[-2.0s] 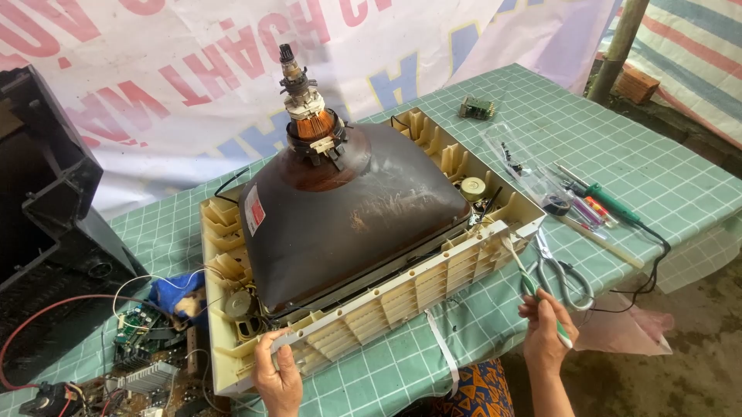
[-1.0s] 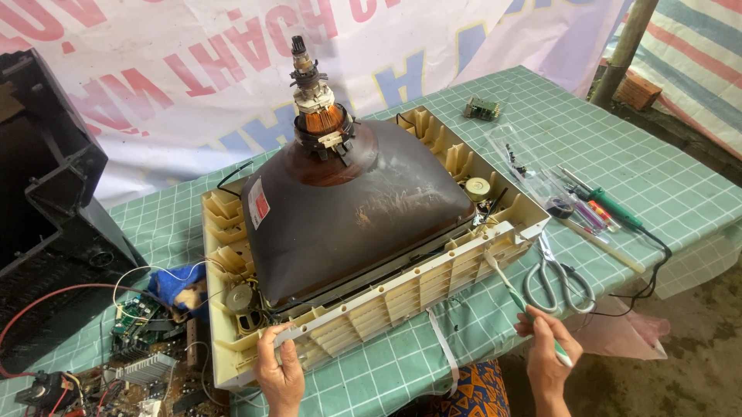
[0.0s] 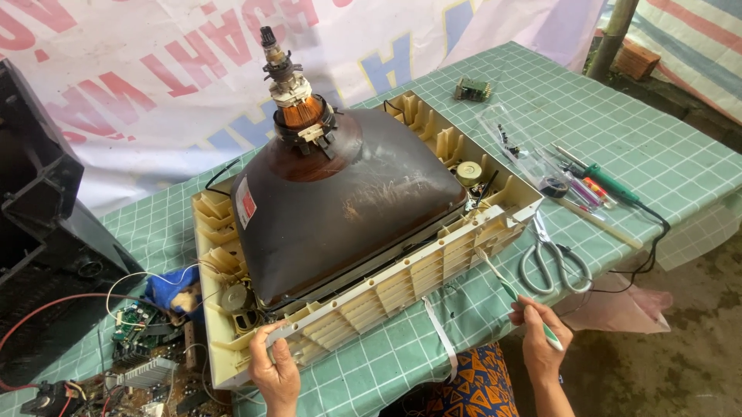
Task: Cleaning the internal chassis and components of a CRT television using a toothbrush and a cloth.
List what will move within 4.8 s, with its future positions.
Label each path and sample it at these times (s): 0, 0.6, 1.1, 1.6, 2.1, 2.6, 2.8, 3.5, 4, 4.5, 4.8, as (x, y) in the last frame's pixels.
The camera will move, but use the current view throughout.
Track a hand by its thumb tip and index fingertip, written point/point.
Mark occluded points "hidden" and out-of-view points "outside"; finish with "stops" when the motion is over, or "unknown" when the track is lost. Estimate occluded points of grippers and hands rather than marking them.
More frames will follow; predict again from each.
green and white toothbrush: (517, 299) (518, 309) (554, 285) (534, 294) (525, 303) (522, 312) (538, 294) (570, 290) (496, 287) (494, 293) (491, 295)
left hand: (279, 341)/(278, 327) (279, 341)/(278, 326) (278, 341)/(275, 327) (278, 339)/(277, 327) (280, 340)/(279, 326) (282, 342)/(279, 327) (281, 342)/(280, 327) (282, 342)/(282, 326) (281, 343)/(281, 329) (272, 349)/(275, 326) (251, 357)/(258, 327)
right hand: (529, 308)/(521, 297) (529, 318)/(522, 308) (562, 293)/(559, 284) (544, 303)/(537, 293) (537, 311)/(528, 302) (535, 316)/(524, 314) (547, 301)/(542, 291) (593, 307)/(581, 295) (516, 296)/(506, 298) (515, 303)/(505, 294) (520, 316)/(506, 305)

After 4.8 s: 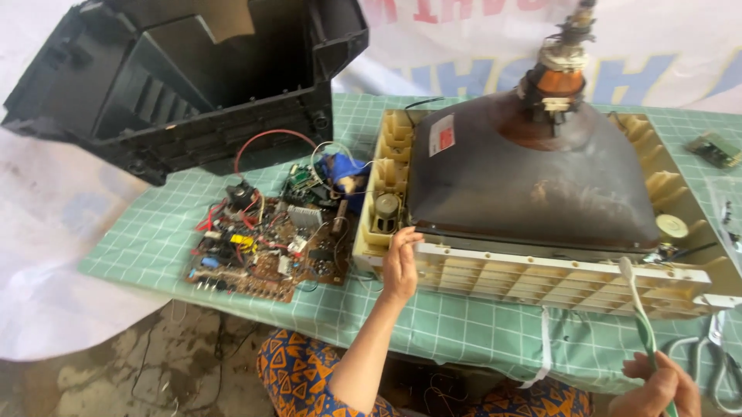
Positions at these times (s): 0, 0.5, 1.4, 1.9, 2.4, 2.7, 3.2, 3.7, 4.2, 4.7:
green and white toothbrush: (647, 336) (602, 314) (544, 308) (543, 280) (456, 269) (499, 253) outside hidden hidden hidden
CRT television tube in cream chassis: (536, 203) (527, 201) (529, 211) (530, 200) (534, 178) (534, 178) (539, 173) (548, 159) (535, 161) (534, 165)
left hand: (404, 247)/(414, 230) (404, 245)/(416, 238) (415, 260)/(414, 245) (414, 257)/(413, 241) (411, 257)/(417, 241) (421, 253)/(412, 229) (422, 244)/(425, 239) (424, 240)/(423, 230) (376, 234)/(365, 219) (381, 229)/(358, 214)
right hand: (671, 371)/(658, 354) (633, 357)/(622, 344) (565, 332)/(554, 322) (553, 307)/(541, 298) (468, 298)/(463, 293) (509, 291)/(505, 280) outside outside (601, 259)/(603, 250) (613, 256)/(593, 267)

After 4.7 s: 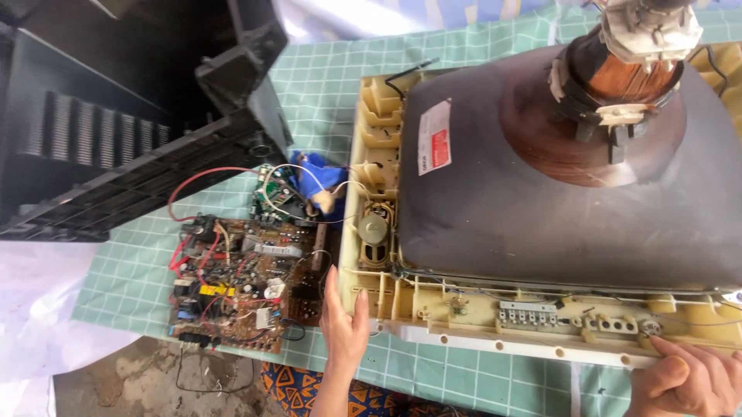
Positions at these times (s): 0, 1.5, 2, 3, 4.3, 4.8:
CRT television tube in cream chassis: (574, 197) (572, 212) (569, 209) (553, 235) (556, 226) (555, 226)
left hand: (362, 295)/(332, 270) (248, 197)/(260, 212) (197, 218)/(193, 205) (304, 314)/(307, 321) (341, 313)/(331, 302) (329, 316)/(321, 301)
right hand: (689, 353)/(652, 345) (665, 337)/(653, 358) (669, 327)/(643, 324) (509, 364)/(509, 354) (478, 348)/(519, 350) (480, 349)/(522, 354)

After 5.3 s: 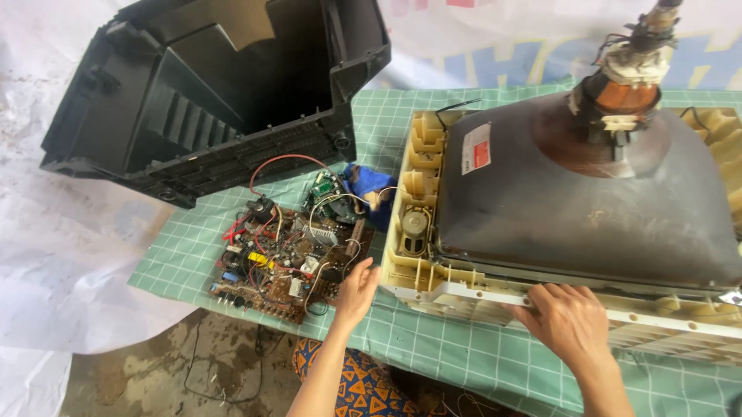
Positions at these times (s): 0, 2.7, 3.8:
CRT television tube in cream chassis: (586, 220) (596, 232) (599, 245)
left hand: (377, 270)/(373, 259) (474, 365)/(449, 335) outside
right hand: (507, 305)/(543, 313) (729, 372)/outside (615, 373)/(610, 373)

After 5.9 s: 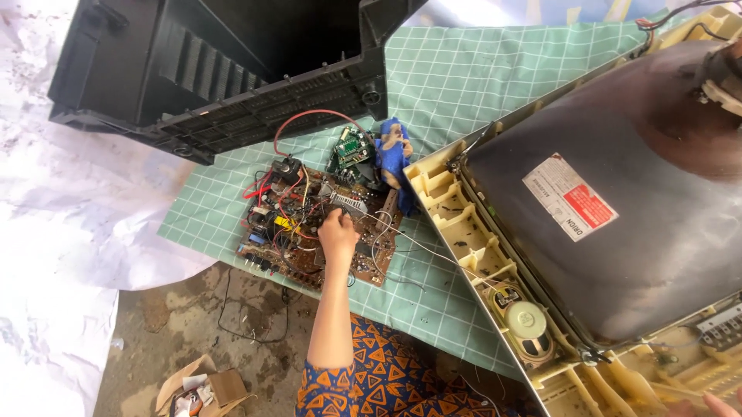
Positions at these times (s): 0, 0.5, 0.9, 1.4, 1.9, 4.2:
white speaker wire: (417, 243) (409, 239) (425, 229) (475, 351) (530, 234) (503, 365)
left hand: (348, 217)/(342, 213) (330, 211)/(334, 211) (384, 260)/(385, 239) (415, 350)/(421, 358) (551, 313)/(558, 311) (395, 258)/(399, 223)

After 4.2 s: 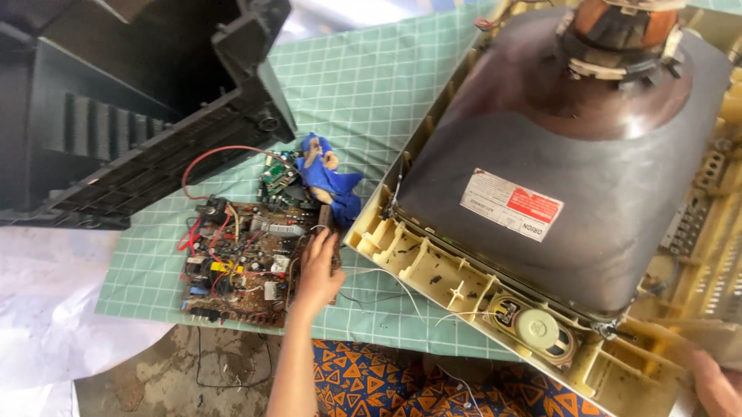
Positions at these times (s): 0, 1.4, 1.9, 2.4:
CRT television tube in cream chassis: hidden (567, 207) (557, 214) (550, 219)
left hand: (340, 271)/(336, 235) (361, 266)/(362, 287) (448, 309)/(450, 304) (446, 290)/(452, 303)

